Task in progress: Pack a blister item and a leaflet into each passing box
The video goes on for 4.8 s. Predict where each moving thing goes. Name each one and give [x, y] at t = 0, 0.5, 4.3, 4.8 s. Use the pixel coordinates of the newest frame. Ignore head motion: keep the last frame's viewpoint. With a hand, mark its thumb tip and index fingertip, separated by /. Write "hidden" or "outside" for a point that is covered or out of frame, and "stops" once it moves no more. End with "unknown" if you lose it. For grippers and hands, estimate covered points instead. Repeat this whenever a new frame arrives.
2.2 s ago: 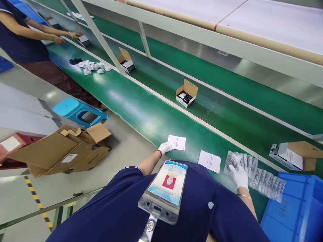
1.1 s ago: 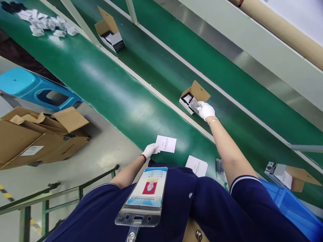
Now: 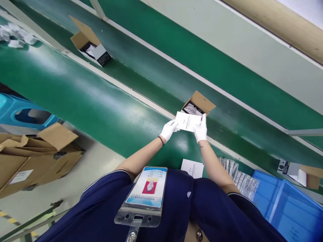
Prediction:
white printed leaflet: [188, 122] [202, 115] [262, 144] [262, 144]
left hand: [176, 123]/[177, 121] [161, 139]/[161, 137] unknown
right hand: [194, 123]/[204, 114] [202, 117]/[208, 111] [199, 152]/[201, 153] [200, 155]/[202, 154]

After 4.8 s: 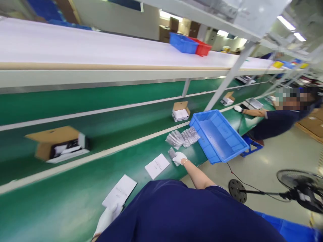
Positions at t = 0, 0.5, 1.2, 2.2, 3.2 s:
clear blister pack: [172, 154] [167, 146] [131, 143] [125, 137] hidden
white printed leaflet: hidden [118, 189] [127, 190] [134, 149] [141, 126]
white printed leaflet: [157, 166] [157, 166] [157, 166] [157, 166] [170, 167]
right hand: [174, 160]/[175, 158] [169, 148]/[169, 144] [137, 141]/[133, 140] [136, 147]/[136, 134] [174, 167]/[181, 154]

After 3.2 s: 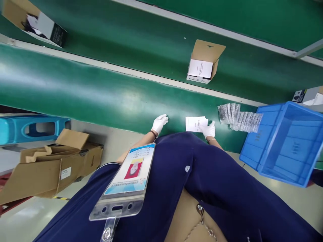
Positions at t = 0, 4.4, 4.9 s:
right hand: [200, 127]/[212, 122] [207, 117]/[208, 117] [208, 118]/[209, 118]

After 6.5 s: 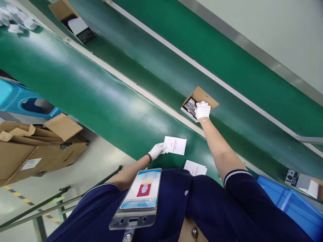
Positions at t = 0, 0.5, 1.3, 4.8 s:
white printed leaflet: [175, 145] [203, 112] [304, 192] [304, 192]
white printed leaflet: [195, 169] [195, 169] [196, 155] [102, 143]
left hand: [167, 146]/[169, 145] [179, 121]/[179, 116] [169, 137]/[170, 134] [131, 139]/[133, 145]
right hand: [196, 109]/[197, 106] [207, 112]/[208, 108] [197, 159]/[208, 155] unknown

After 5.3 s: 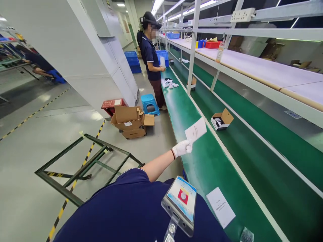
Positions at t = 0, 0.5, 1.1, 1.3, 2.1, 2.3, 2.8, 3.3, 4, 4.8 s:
clear blister pack: hidden [260, 226] [235, 186] [245, 166] [251, 170] hidden hidden hidden hidden hidden
white printed leaflet: [196, 130] [197, 151] [201, 165] [208, 171] [242, 161] [262, 177] [262, 180] [277, 188] stops
white printed leaflet: [221, 206] [221, 206] [221, 206] [221, 206] [221, 206] [221, 206] [221, 206] outside [228, 200] [204, 171]
left hand: [192, 140]/[189, 146] [192, 156]/[190, 157] [192, 163]/[191, 165] [199, 167]/[198, 169] [224, 163]/[223, 165] [225, 168]/[226, 168] [199, 165]/[199, 165] [200, 169]/[200, 170] [211, 194]/[213, 193] [193, 170]/[194, 170]

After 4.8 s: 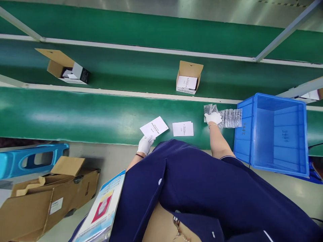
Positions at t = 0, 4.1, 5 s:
clear blister pack: [209, 112] [186, 101] [165, 89]
white printed leaflet: [154, 128] [142, 131] [139, 119]
left hand: [151, 136]/[152, 134] [147, 138]/[147, 135] [147, 129]/[148, 126]
right hand: [205, 115]/[212, 116] [186, 103]/[186, 98] [168, 88]/[167, 86]

